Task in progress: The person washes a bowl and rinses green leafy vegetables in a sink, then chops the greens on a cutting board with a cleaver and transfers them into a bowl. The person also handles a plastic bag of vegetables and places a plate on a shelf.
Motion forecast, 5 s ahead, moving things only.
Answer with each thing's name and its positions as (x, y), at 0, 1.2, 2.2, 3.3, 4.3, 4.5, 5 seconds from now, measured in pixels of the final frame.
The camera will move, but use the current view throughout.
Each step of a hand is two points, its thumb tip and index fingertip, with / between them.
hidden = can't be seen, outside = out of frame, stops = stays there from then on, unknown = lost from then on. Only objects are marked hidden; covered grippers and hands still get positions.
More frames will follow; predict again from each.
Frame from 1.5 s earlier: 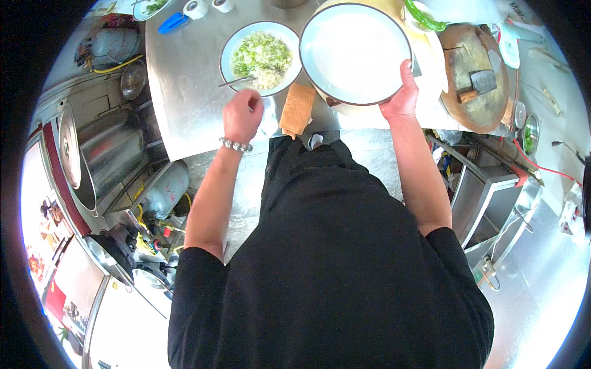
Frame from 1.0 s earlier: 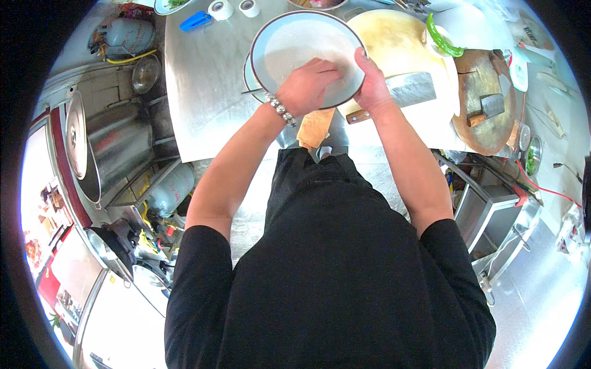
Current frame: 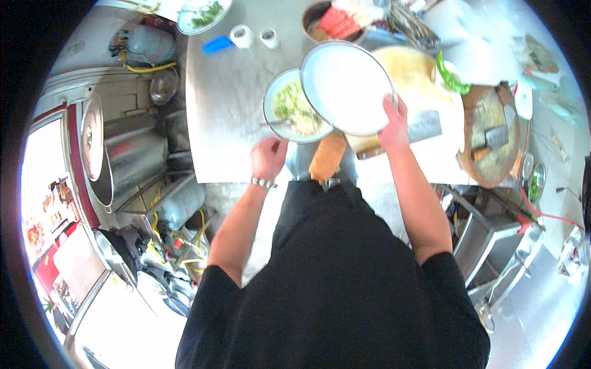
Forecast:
large white bowl with dark rim: (348, 89) (419, 170) (497, 239) (489, 240) (489, 236) (492, 238) (493, 240)
gray dishcloth: hidden hidden (517, 253) hidden (502, 250) (509, 243) (501, 257)
left hand: (285, 144)/(279, 139) (251, 23)/(258, 29) (498, 224)/(499, 222) (497, 231)/(498, 224) (490, 245)/(490, 242) (494, 243)/(495, 241) (491, 249)/(489, 247)
right hand: (382, 95)/(378, 81) (451, 201)/(434, 185) (497, 259)/(494, 246) (486, 250)/(482, 242) (490, 249)/(484, 240) stops

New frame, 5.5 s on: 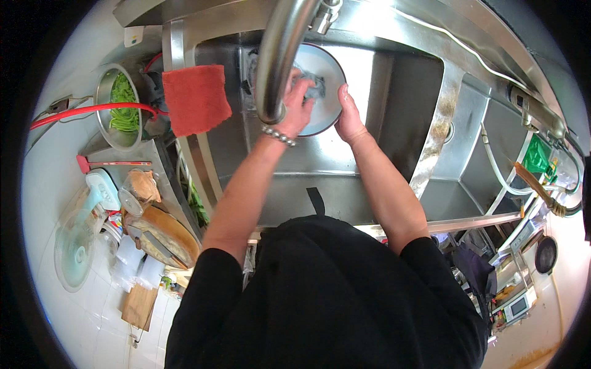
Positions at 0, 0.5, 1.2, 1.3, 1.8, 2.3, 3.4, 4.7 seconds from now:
large white bowl with dark rim: (309, 89) (292, 99) (318, 101) (312, 81) (304, 89) (311, 93) (326, 109) (322, 134)
gray dishcloth: (312, 86) (326, 96) (276, 82) (279, 98) (324, 116) (304, 114) (258, 108) (323, 95)
left hand: (313, 99)/(313, 83) (329, 124)/(325, 89) (282, 127)/(305, 107) (294, 125)/(312, 102) (319, 127)/(333, 104) (302, 131)/(319, 113) (264, 95)/(263, 95) (329, 102)/(332, 90)
right hand: (345, 84)/(323, 83) (334, 87)/(320, 88) (344, 76)/(331, 84) (336, 79)/(328, 82) (334, 95)/(328, 95) (337, 95)/(327, 96) (352, 91)/(347, 95) (345, 97)/(339, 105)

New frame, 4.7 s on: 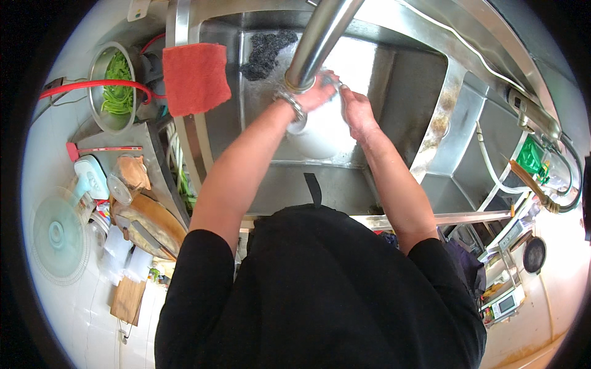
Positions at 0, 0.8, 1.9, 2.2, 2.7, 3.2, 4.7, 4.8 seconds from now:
large white bowl with dark rim: (321, 122) (301, 84) (324, 141) (286, 80) (301, 90) (289, 90) (316, 174) (319, 167)
gray dishcloth: (327, 81) (251, 68) (250, 81) stops
red towel: (196, 78) (196, 78) (196, 78) (196, 78) (196, 78) (196, 78) (327, 140) (327, 130)
metal faucet handle: hidden hidden hidden hidden hidden (335, 8) (352, 14) (352, 14)
left hand: (330, 90)/(333, 79) (261, 83)/(265, 64) (289, 132)/(295, 124) (261, 99)/(263, 94) (288, 114)/(286, 107) (271, 109)/(270, 105) (334, 144)/(333, 118) (335, 131)/(333, 106)
right hand: (347, 87)/(339, 95) (334, 56)/(329, 63) (279, 115)/(291, 92) (321, 71)/(334, 76) (352, 110)/(352, 101) (304, 27)/outside (323, 179)/(317, 160) (323, 185)/(315, 167)

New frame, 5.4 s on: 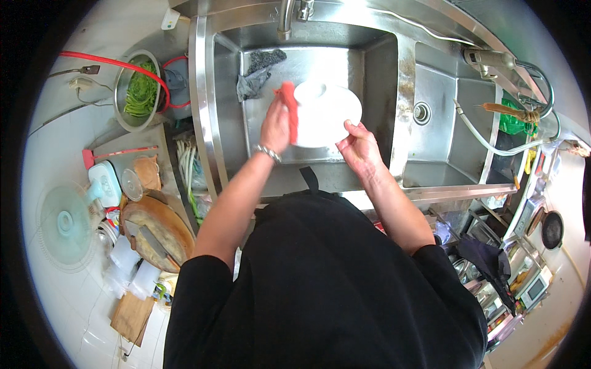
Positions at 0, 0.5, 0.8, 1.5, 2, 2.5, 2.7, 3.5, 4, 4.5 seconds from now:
large white bowl with dark rim: (325, 115) (327, 118) (322, 119) (278, 113) (231, 157) (152, 241) (154, 243) (144, 260) stops
red towel: (289, 109) (304, 102) (227, 95) (194, 106) stops
bunch of leafy greens: (141, 90) (141, 90) (141, 90) (141, 90) (141, 90) (141, 90) (141, 90) (149, 87) (159, 81) (151, 87)
left hand: (289, 107)/(291, 93) (301, 119)/(306, 102) (196, 94)/(203, 86) (284, 128)/(279, 124) (220, 187)/(211, 166) (165, 257)/(162, 253) (165, 253)/(165, 248) (178, 230)/(179, 222) (140, 117)/(143, 114) (149, 95)/(157, 96)
right hand: (348, 121)/(343, 112) (341, 115)/(339, 107) (344, 120)/(342, 112) (298, 153)/(291, 143) (374, 118)/(365, 100) (248, 222)/(246, 216) (219, 230)/(220, 222) (151, 101)/(153, 89) (152, 95)/(158, 83) (146, 93)/(151, 86)

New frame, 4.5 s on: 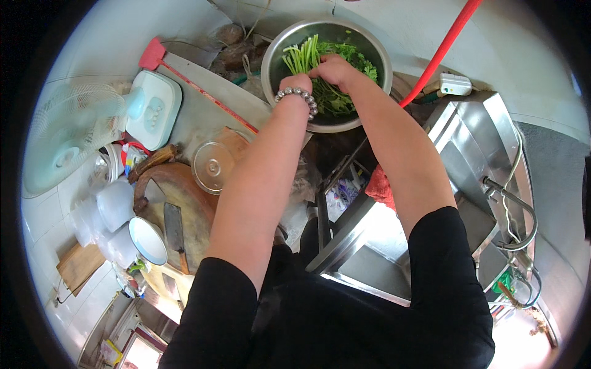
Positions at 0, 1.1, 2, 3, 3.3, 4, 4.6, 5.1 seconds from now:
bunch of leafy greens: (319, 76) (314, 82) (304, 85) (282, 92) (280, 89) (276, 76) (261, 64) (253, 72)
bunch of leafy greens: hidden (338, 65) (342, 57) (347, 57) (360, 63) (378, 58) (461, 66) (470, 76)
left hand: (301, 77)/(303, 85) (316, 78)/(309, 71) (308, 76)/(304, 71) (253, 80)/(254, 82) (242, 75)/(237, 75) (234, 52)/(234, 52) (214, 55)/(216, 56) (201, 66)/(203, 67)
right hand: (305, 74)/(310, 69) (309, 67)/(309, 65) (333, 47)/(337, 49) (361, 18)/(361, 19) (366, 24)/(370, 27) (391, 40)/(395, 27) (515, 38)/(506, 24) (533, 65)/(528, 44)

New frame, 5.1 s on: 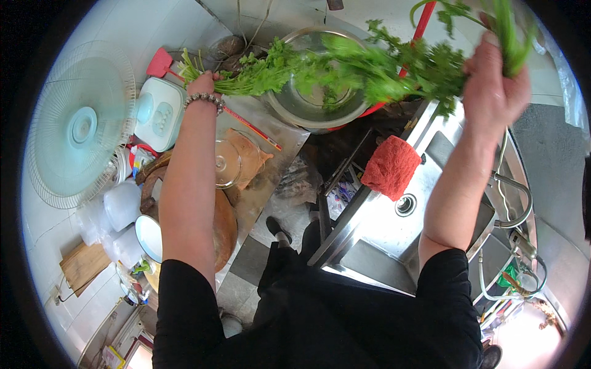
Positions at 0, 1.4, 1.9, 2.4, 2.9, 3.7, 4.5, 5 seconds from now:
bunch of leafy greens: (254, 77) (280, 152) (401, 263) (468, 313) (443, 236) (380, 276) (170, 292) (167, 286)
bunch of leafy greens: (439, 60) (319, 76) stops
left hand: (206, 73)/(207, 74) (226, 122)/(233, 105) (415, 256)/(425, 245) (488, 309)/(483, 300) (450, 237)/(443, 235) (391, 274)/(388, 270) (168, 299)/(170, 293) (189, 307)/(185, 304)
right hand: (489, 37)/(484, 21) (415, 114)/(406, 98) (421, 259)/(423, 249) (482, 336)/(494, 319) (443, 286)/(439, 282) (380, 297)/(392, 268) (181, 301)/(174, 294) (173, 295)/(164, 288)

